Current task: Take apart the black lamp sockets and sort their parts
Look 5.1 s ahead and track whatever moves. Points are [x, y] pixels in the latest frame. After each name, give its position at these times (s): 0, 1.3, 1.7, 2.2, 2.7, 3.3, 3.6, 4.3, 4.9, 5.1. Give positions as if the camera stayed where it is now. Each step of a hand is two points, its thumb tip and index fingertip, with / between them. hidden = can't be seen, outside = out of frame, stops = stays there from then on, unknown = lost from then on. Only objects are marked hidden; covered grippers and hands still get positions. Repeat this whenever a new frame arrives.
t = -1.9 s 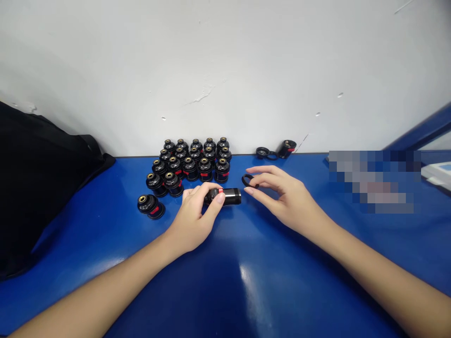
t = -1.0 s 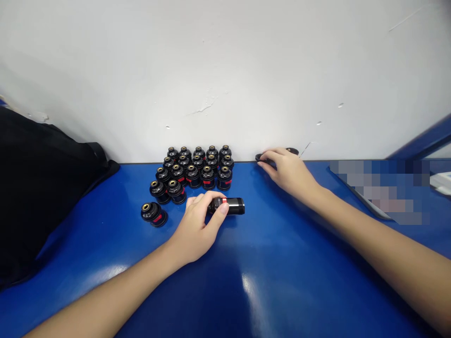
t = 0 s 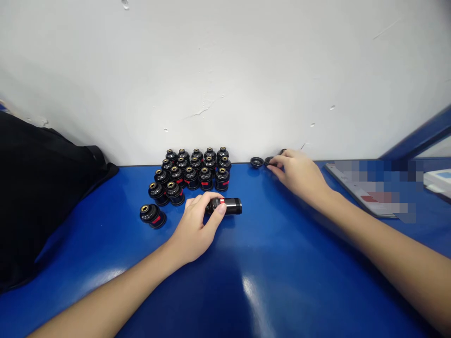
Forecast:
black socket body with red switch: [230, 207] [230, 205] [231, 205] [238, 207] [240, 211] [239, 212] [240, 212] [245, 208] [251, 199] [252, 198]
left hand: [224, 203]/[225, 204] [224, 204]/[225, 204] [223, 204]/[223, 202] [227, 209]/[225, 201] [227, 205]/[226, 205] [228, 208]/[227, 203] [226, 204]/[227, 205] [225, 203]/[221, 196] stops
right hand: [270, 166]/[269, 165] [267, 165]/[269, 167] [261, 173]/[268, 177] [234, 205]/[231, 210] [237, 221]/[234, 202] [237, 215]/[236, 205] [238, 221]/[243, 216] [243, 212]/[236, 199] [247, 218]/[242, 187] [249, 215]/[244, 185]

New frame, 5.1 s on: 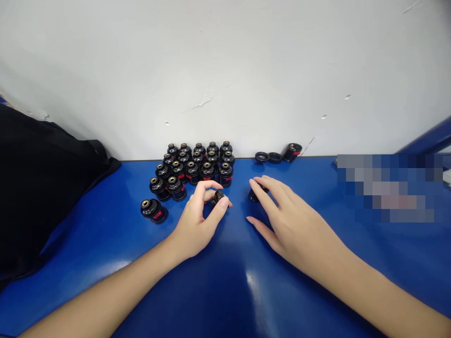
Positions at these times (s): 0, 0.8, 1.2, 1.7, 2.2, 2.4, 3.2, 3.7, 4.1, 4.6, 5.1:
black socket body with red switch: [256, 193] [294, 164] stops
black domed socket cap: [218, 197] [222, 203] [223, 204] [224, 203] [230, 204] [231, 207] [240, 195] [260, 153] stops
black socket body with red switch: [225, 176] [225, 176] [225, 176] [225, 176] [225, 176] [225, 176] [225, 176] [225, 176] [225, 176] [225, 176] [237, 200]
black domed socket cap: [225, 168] [225, 168] [225, 168] [225, 168] [225, 168] [225, 168] [225, 168] [225, 168] [225, 168] [225, 168] [240, 192]
black threaded shade ring: [225, 183] [225, 183] [225, 183] [225, 183] [225, 183] [225, 183] [225, 183] [225, 183] [225, 183] [225, 183] [235, 206]
left hand: [226, 197]/[222, 191] [233, 207]/[227, 196] [234, 210]/[228, 197] [233, 210]/[231, 199] [236, 212]/[234, 196] [239, 218]/[233, 198] [234, 214]/[232, 195] [226, 207]/[230, 195] [224, 205]/[228, 194] [217, 200]/[221, 187] [215, 202]/[220, 186]
right hand: [253, 212]/[248, 180] [287, 176]/[292, 153] [287, 174]/[295, 152] [288, 174]/[294, 152] [254, 207]/[245, 190] [247, 214]/[239, 195] [248, 203]/[244, 204] [265, 157]/[257, 158] [261, 161]/[256, 159] [244, 169]/[230, 158] [241, 196]/[233, 191]

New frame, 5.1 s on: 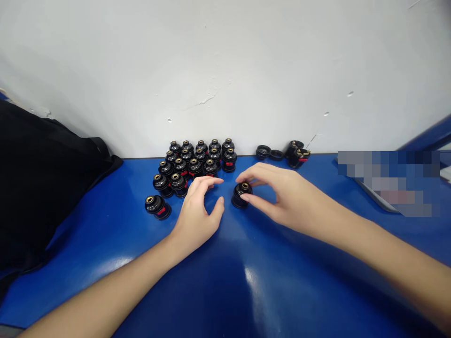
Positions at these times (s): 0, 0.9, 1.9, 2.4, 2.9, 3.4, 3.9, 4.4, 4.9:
black socket body with red switch: [241, 196] [242, 211] [242, 204] stops
black domed socket cap: [244, 189] [245, 204] [227, 202] stops
black threaded shade ring: [239, 203] [240, 216] [252, 206] [252, 208] [250, 205] stops
left hand: [219, 198]/[224, 182] [220, 200]/[230, 188] [242, 212]/[235, 194] [241, 213]/[243, 206] [239, 212]/[241, 201] stops
right hand: [245, 192]/[238, 187] [239, 214]/[237, 208] [247, 211]/[244, 200] [247, 213]/[243, 204] [246, 205]/[242, 194] [245, 208]/[241, 193] [244, 211]/[240, 192] [247, 200]/[238, 194] [247, 201]/[240, 196]

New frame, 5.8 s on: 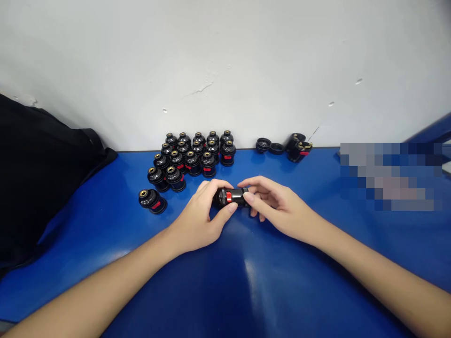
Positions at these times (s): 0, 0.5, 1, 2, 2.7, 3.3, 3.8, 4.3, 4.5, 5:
right hand: [241, 195]/[237, 189] [243, 194]/[238, 191] [242, 197]/[239, 190] [241, 198]/[240, 191] [240, 207]/[238, 188] [241, 210]/[241, 192] [241, 214]/[242, 193] [243, 207]/[242, 192] [239, 212]/[238, 189] [242, 205]/[242, 190]

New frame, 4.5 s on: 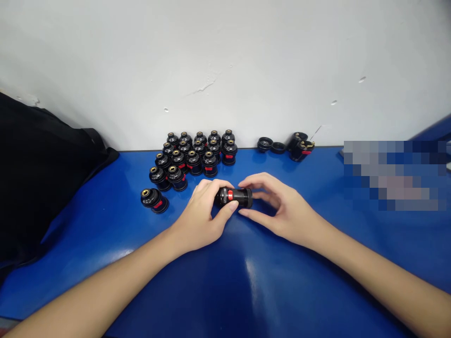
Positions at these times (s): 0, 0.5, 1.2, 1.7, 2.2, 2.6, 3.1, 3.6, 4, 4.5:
black threaded shade ring: [249, 197] [252, 194] [290, 146] [279, 144] stops
right hand: [241, 211]/[240, 188] [245, 205]/[244, 189] [282, 158]/[281, 160] [280, 144]/[282, 147] [280, 146]/[283, 148] [278, 149]/[283, 148] [275, 147]/[281, 147] [275, 147]/[279, 148] [277, 148]/[280, 148] [278, 145]/[282, 146]

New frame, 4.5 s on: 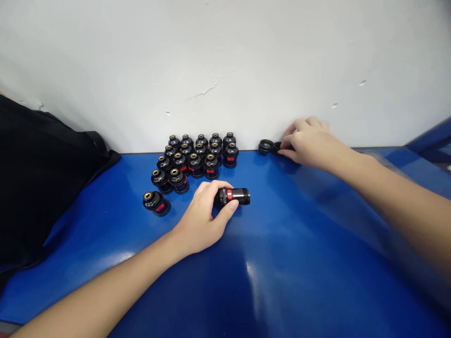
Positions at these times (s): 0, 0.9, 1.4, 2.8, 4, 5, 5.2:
black socket body with red switch: [238, 196] [243, 198] [247, 197] [247, 202] [262, 191] [307, 163] [314, 160]
black domed socket cap: [222, 195] [222, 198] [227, 197] [228, 201] [227, 194] [233, 194] [236, 196]
left hand: [235, 201]/[234, 192] [231, 193]/[228, 198] [238, 199]/[235, 196] [237, 196]/[235, 201] [237, 198]/[229, 185] [239, 202]/[237, 184] [240, 203]/[239, 185]
right hand: [280, 148]/[283, 149] [239, 206]/[234, 197] [244, 201]/[237, 196] [254, 209]/[265, 216] [272, 197]/[255, 197] [302, 170]/[299, 154] [274, 190]/[260, 177]

